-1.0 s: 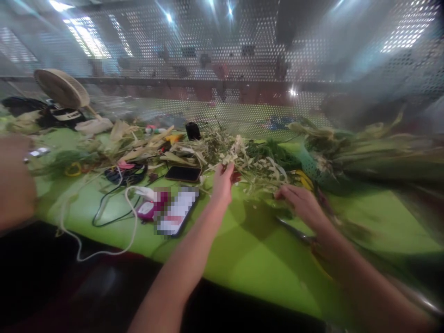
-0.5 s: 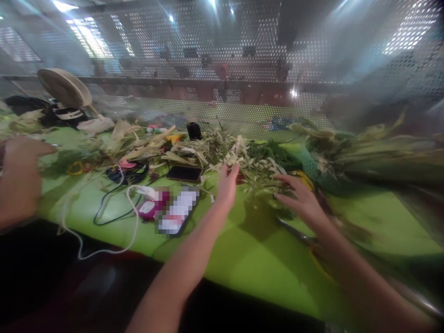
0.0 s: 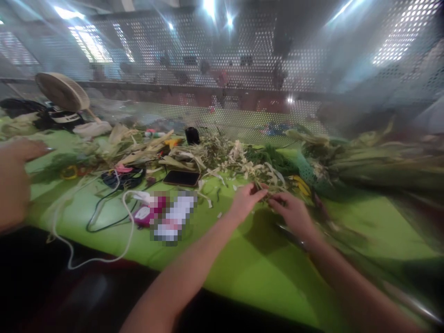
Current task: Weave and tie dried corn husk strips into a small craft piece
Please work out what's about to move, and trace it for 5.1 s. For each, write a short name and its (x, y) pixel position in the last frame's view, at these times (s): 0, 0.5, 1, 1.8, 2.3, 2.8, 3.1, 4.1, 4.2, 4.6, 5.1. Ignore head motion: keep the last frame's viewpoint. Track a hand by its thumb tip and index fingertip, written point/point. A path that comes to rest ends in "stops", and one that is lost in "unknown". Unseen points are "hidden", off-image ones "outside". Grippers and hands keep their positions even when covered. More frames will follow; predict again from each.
woven corn husk strip piece: (262, 181) (262, 183) (264, 181) (267, 182) (266, 181) (274, 186) (273, 185) (275, 187) (276, 188) (276, 187) (270, 185)
left hand: (267, 189)/(265, 187) (270, 193)/(268, 196) (269, 189)/(268, 190) (269, 188)/(268, 187) (256, 185)/(253, 180) (274, 204)/(269, 194) (265, 196)/(265, 198) (271, 198)/(270, 195) (271, 198)/(270, 197) (271, 199)/(268, 201) (268, 196)/(266, 195)
right hand: (270, 200)/(268, 202) (275, 202)/(267, 205) (277, 198)/(272, 198) (281, 189)/(277, 192) (285, 193)/(279, 186) (274, 199)/(274, 202) (279, 197)/(277, 198) (275, 199)/(279, 204) (276, 199)/(280, 204) (278, 193)/(280, 197) (272, 200)/(273, 204)

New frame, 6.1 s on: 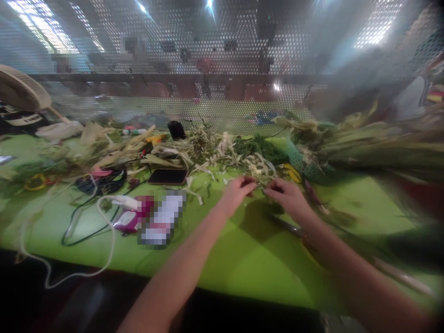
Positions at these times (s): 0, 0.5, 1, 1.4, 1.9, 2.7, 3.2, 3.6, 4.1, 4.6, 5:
right hand: (264, 191)/(269, 195) (262, 191)/(261, 191) (267, 186)/(267, 185) (259, 194)/(259, 195) (264, 188)/(264, 188) (262, 190)/(265, 191) (262, 193)/(261, 194) (261, 194)/(263, 197) (262, 191)/(263, 193) (265, 187)/(264, 183) (262, 193)/(261, 195)

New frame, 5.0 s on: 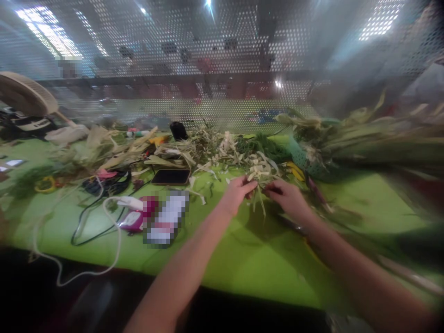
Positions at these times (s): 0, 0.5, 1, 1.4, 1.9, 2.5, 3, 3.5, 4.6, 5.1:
woven corn husk strip piece: (260, 176) (262, 177) (262, 175) (257, 173) (259, 173) (264, 180) (260, 176) (253, 170) (265, 176) (265, 181)
yellow-handled scissors: (300, 228) (302, 231) (316, 221) (288, 191) (286, 198) (285, 198) (288, 197) (281, 214) (284, 218) (284, 218)
left hand: (259, 183)/(255, 186) (254, 178)/(249, 183) (253, 177)/(248, 183) (253, 176)/(248, 182) (256, 179)/(252, 184) (261, 188)/(261, 189) (259, 182)/(256, 186) (241, 170)/(238, 176) (269, 190)/(266, 190) (264, 184)/(261, 189)
right hand: (264, 191)/(263, 193) (312, 227)/(307, 223) (322, 229)/(313, 210) (289, 207)/(291, 191) (289, 210)/(286, 196) (293, 210)/(287, 196) (294, 206)/(289, 196) (298, 218)/(285, 210) (269, 180)/(273, 186) (265, 188)/(268, 188)

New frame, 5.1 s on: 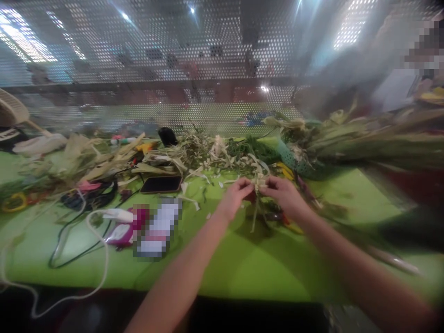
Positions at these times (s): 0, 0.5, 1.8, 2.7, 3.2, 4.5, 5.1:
woven corn husk strip piece: (257, 183) (256, 184) (250, 182) (248, 179) (245, 177) (254, 177) (259, 179)
left hand: (257, 186)/(253, 190) (254, 184)/(251, 186) (249, 181)/(245, 188) (242, 175)/(239, 179) (239, 175)/(237, 177) (256, 187)/(256, 185) (260, 196)/(259, 190)
right hand: (257, 190)/(261, 189) (255, 192)/(255, 191) (254, 195)/(254, 195) (256, 188)/(258, 192) (255, 190)/(254, 182) (261, 183)/(262, 179) (262, 181)/(265, 187)

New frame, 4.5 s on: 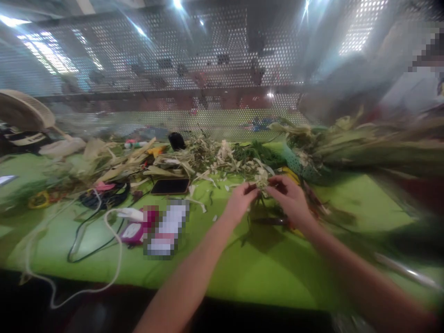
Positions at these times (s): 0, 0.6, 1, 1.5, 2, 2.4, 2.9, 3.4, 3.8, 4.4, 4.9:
woven corn husk strip piece: (260, 180) (266, 183) (258, 178) (253, 183) (250, 182) (247, 180) (254, 183) (257, 184) stops
left hand: (262, 190)/(261, 188) (266, 199)/(264, 194) (259, 187)/(256, 186) (249, 180)/(245, 183) (238, 175)/(235, 177) (236, 175)/(234, 179) (256, 185)/(252, 187) (253, 183)/(249, 190) (259, 187)/(254, 190) (258, 188)/(255, 188) (262, 194)/(258, 188)
right hand: (267, 187)/(268, 183) (268, 185)/(271, 191) (261, 194)/(263, 195) (258, 199)/(260, 199) (265, 187)/(268, 193) (266, 187)/(266, 189) (260, 198)/(260, 198) (257, 200)/(258, 201) (259, 197)/(260, 198) (259, 198)/(261, 198) (263, 193)/(262, 192)

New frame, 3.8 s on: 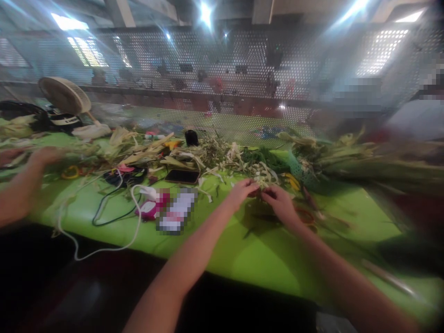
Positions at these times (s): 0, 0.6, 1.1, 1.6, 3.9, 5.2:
left hand: (262, 185)/(258, 187) (261, 186)/(258, 186) (264, 192)/(261, 187) (253, 180)/(250, 177) (267, 189)/(272, 173) (250, 176)/(250, 170)
right hand: (262, 194)/(262, 196) (261, 195)/(263, 196) (266, 191)/(264, 191) (262, 194)/(262, 195) (264, 194)/(261, 195) (393, 120)/(392, 110)

